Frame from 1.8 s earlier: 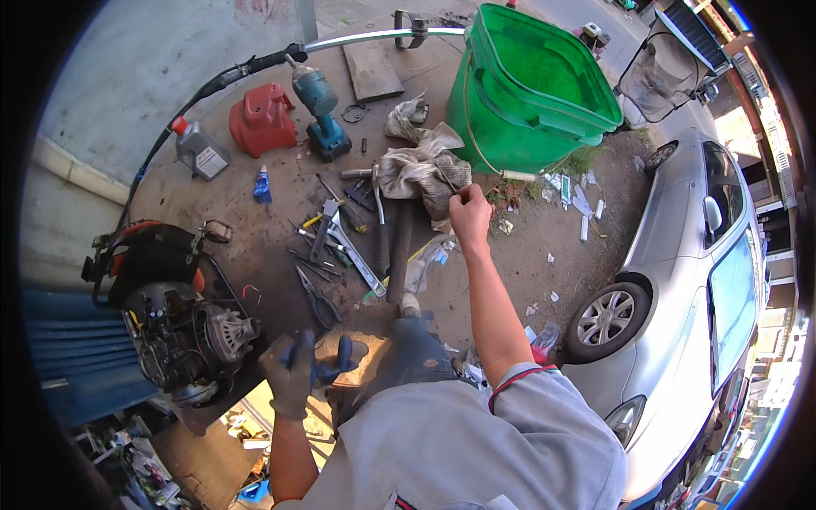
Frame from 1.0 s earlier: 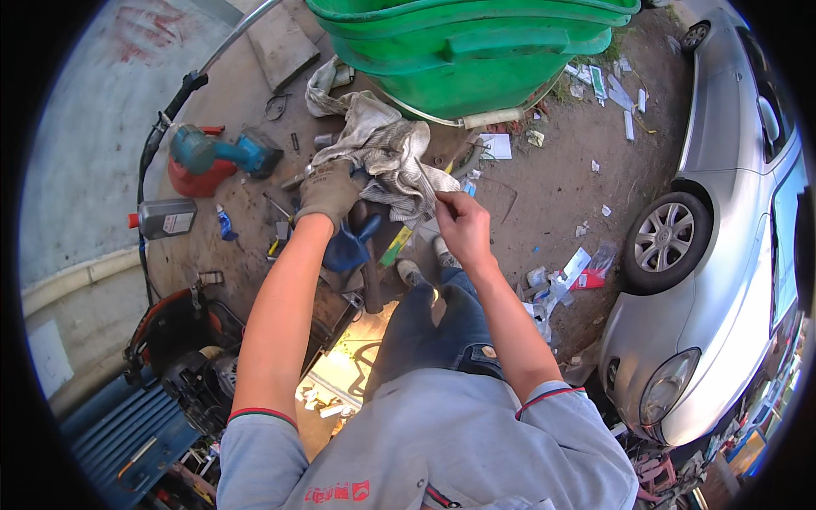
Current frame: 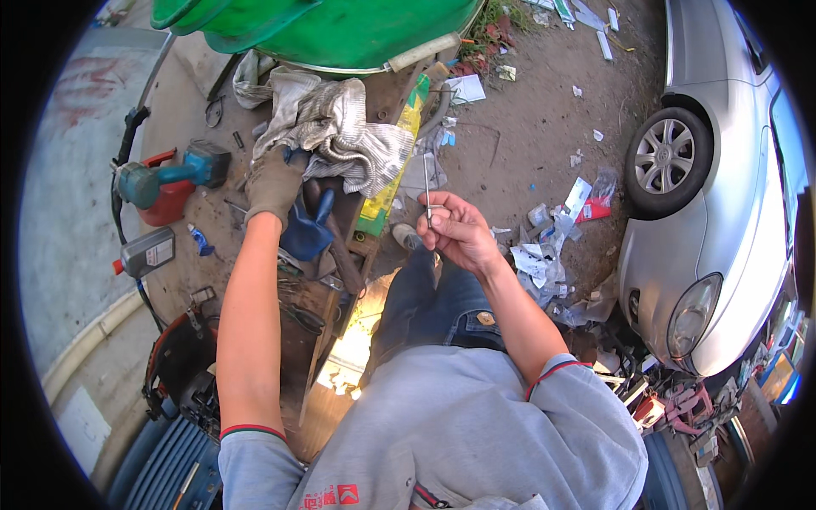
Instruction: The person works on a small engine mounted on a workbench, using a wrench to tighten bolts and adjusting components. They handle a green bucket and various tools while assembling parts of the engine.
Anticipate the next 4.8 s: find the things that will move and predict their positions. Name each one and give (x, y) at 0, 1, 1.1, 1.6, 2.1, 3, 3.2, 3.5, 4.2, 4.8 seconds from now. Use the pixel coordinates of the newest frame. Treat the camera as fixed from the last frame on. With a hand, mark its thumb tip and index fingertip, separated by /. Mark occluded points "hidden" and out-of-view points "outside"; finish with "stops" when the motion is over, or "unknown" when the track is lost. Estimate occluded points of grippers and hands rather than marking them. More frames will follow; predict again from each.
thin metal rod: (427, 191) (419, 182) (399, 175) (430, 154) (399, 167) (429, 159) (324, 332) (299, 442) (295, 457) hidden
blue and grey work glove: (306, 232) (310, 232) (311, 233) (309, 233) (311, 233) (282, 306) (309, 440) (362, 458) (412, 450) (323, 468)
left hand: (302, 156)/(282, 150) (302, 160)/(281, 154) (302, 160)/(280, 156) (303, 160)/(284, 156) (305, 159)/(286, 155) (284, 317)/(277, 315) (288, 438)/(301, 437) (341, 461)/(355, 461) (404, 453)/(418, 453) (305, 477)/(305, 480)
right hand: (435, 216)/(423, 201) (424, 204)/(427, 205) (405, 185)/(413, 187) (419, 173)/(426, 172) (412, 157)/(408, 154) (431, 178)/(443, 184) (325, 328)/(330, 327) (307, 441)/(310, 440) (295, 458)/(292, 455) (301, 458)/(310, 450)

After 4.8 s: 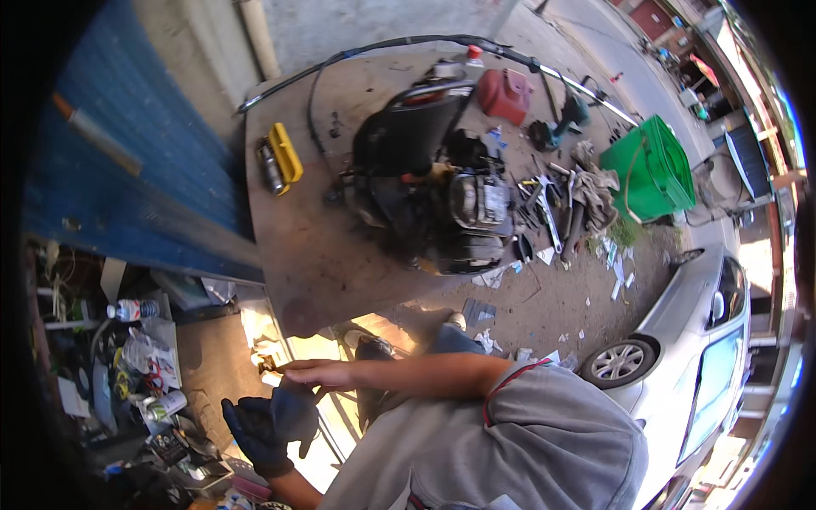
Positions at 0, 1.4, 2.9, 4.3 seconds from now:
blue and grey work glove: (293, 411) (550, 302) hidden hidden
left hand: (226, 404)/(238, 408) (546, 306)/(537, 307) (573, 309)/(566, 306) (290, 183)/(260, 165)
right hand: (286, 371)/(276, 374) (568, 299)/(568, 290) (596, 238)/(576, 226) (546, 249)/(527, 240)

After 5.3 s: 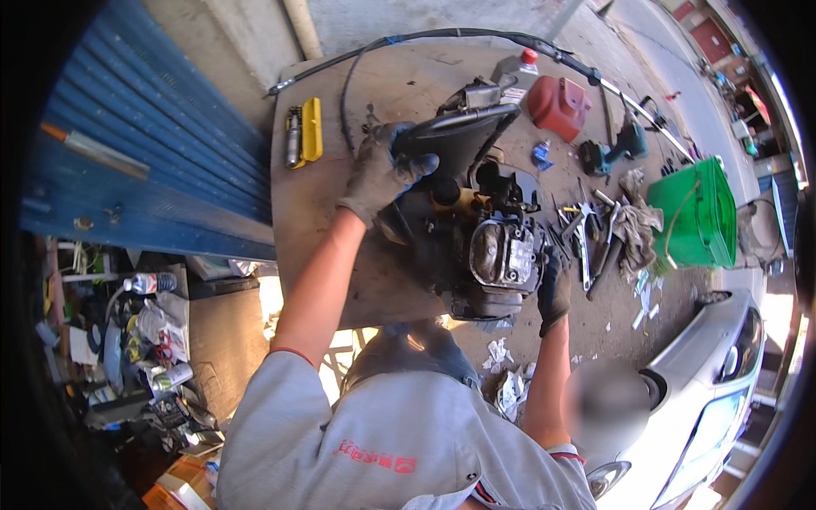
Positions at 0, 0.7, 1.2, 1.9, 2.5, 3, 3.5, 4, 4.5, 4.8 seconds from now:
small engine on black backpack frame: (465, 217) (378, 249) (346, 265) (344, 267) (344, 267) (344, 267) (344, 267) (344, 258) stops
black throttle cable with red wire: (344, 102) (344, 102) (344, 102) (347, 88) (416, 42) (415, 82) (409, 114) (410, 108) (407, 102) (407, 89)
left hand: (426, 149)/(409, 134) (273, 243)/(269, 240) (240, 234)/(240, 227) (272, 426)/(266, 409) (303, 399)/(299, 381) (313, 396)/(307, 377) (338, 382)/(311, 366) (390, 319)/(367, 281) (388, 309)/(354, 280) (394, 307)/(368, 270)
right hand: (547, 261)/(546, 246) (486, 272)/(480, 265) (461, 306)/(453, 287) (338, 148)/(331, 149) (409, 64)/(394, 52) (440, 125)/(420, 109) (431, 169)/(411, 154) (430, 184)/(411, 161) (419, 186)/(402, 161) (425, 157)/(412, 136)

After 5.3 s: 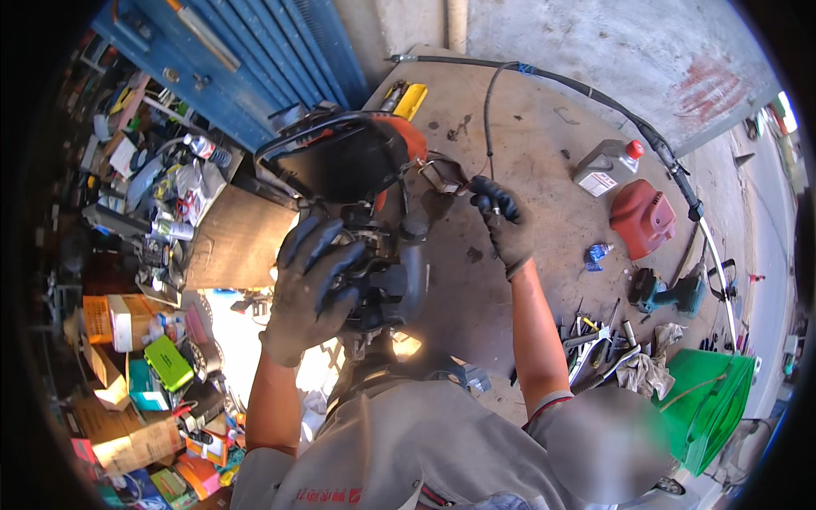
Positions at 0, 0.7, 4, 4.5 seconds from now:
black throttle cable with red wire: (487, 134) (483, 141) (698, 433) (475, 453)
brush cutter pole with black flexible shaft: (631, 115) (631, 115) (542, 167) (554, 176)
left hand: (350, 293)/(355, 247) (351, 294)/(361, 245) (361, 380)/(354, 355) (398, 349)/(395, 325)

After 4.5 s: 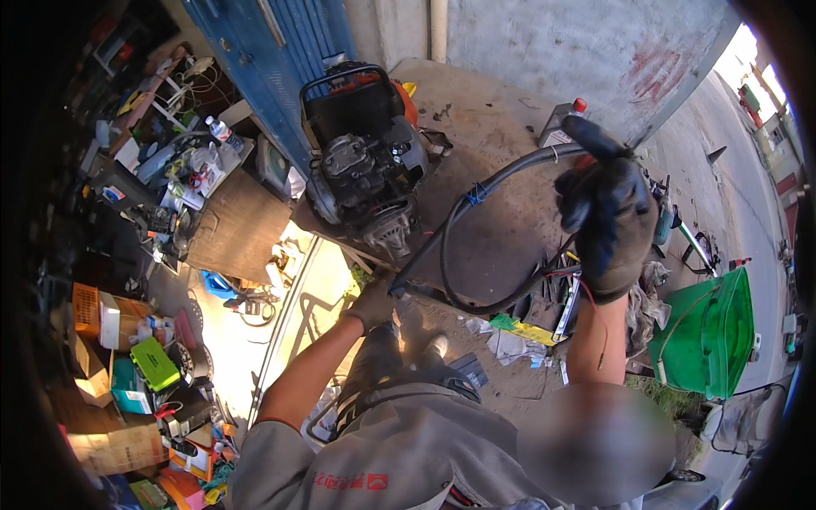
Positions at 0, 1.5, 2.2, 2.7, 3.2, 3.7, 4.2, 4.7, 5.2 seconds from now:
black throttle cable with red wire: (491, 307) (416, 284) (416, 284) (384, 288) (389, 295) (421, 301) (438, 276) (440, 277) (447, 284)
brush cutter pole with black flexible shaft: (529, 159) (542, 170) (551, 168) (543, 184) (542, 194) (542, 196) (542, 203) (531, 210) (531, 198)
left hand: (399, 293)/(396, 271) (372, 270)/(369, 274) (368, 247)/(364, 240) (362, 254)/(354, 243) (366, 261)/(360, 247) (360, 259)/(358, 251) (364, 261)/(358, 253) (357, 273)/(354, 255) (388, 154)/(381, 128)
right hand: (626, 170)/(580, 129) (568, 322)/(572, 319) (457, 290)/(460, 288) (380, 312)/(390, 300) (386, 310)/(383, 310) (478, 343)/(474, 337) (530, 296)/(536, 276) (478, 247)/(479, 235) (472, 256)/(471, 237)

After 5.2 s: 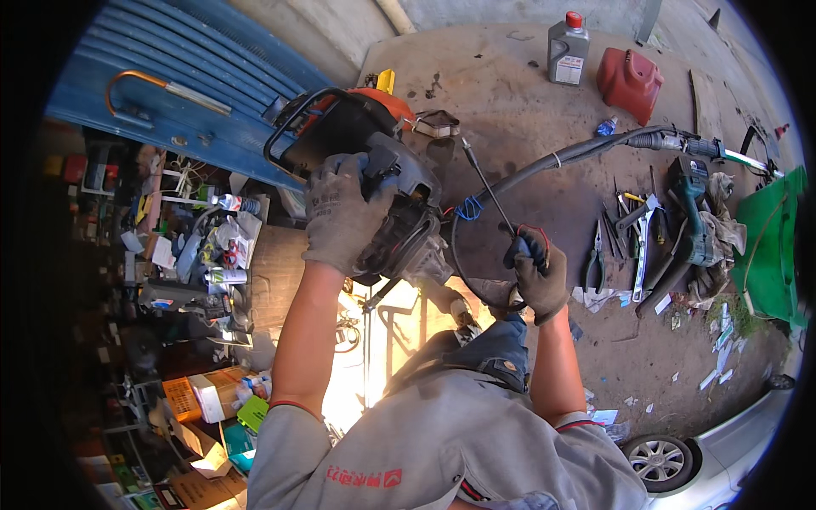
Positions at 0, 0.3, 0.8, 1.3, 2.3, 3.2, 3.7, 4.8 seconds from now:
black throttle cable with red wire: (497, 303) (496, 306) (470, 272) (479, 264) (464, 261) (478, 246) (473, 288) (470, 279)
black air filter cover: (408, 163) (408, 163) (429, 163) (433, 159) (419, 158) (434, 146) stops
left hand: (380, 183)/(360, 158) (383, 178)/(365, 159) (378, 180)/(366, 158) (379, 181)/(362, 155) (387, 180)/(363, 153) (377, 184)/(366, 134) (374, 182)/(369, 134) (386, 208)/(381, 141)
right hand: (518, 253)/(510, 231) (504, 245)/(503, 223) (427, 190)/(446, 148) (434, 181)/(440, 142) (415, 193)/(420, 144) (480, 149)/(474, 137) (484, 256)/(476, 247) (455, 244)/(451, 226)

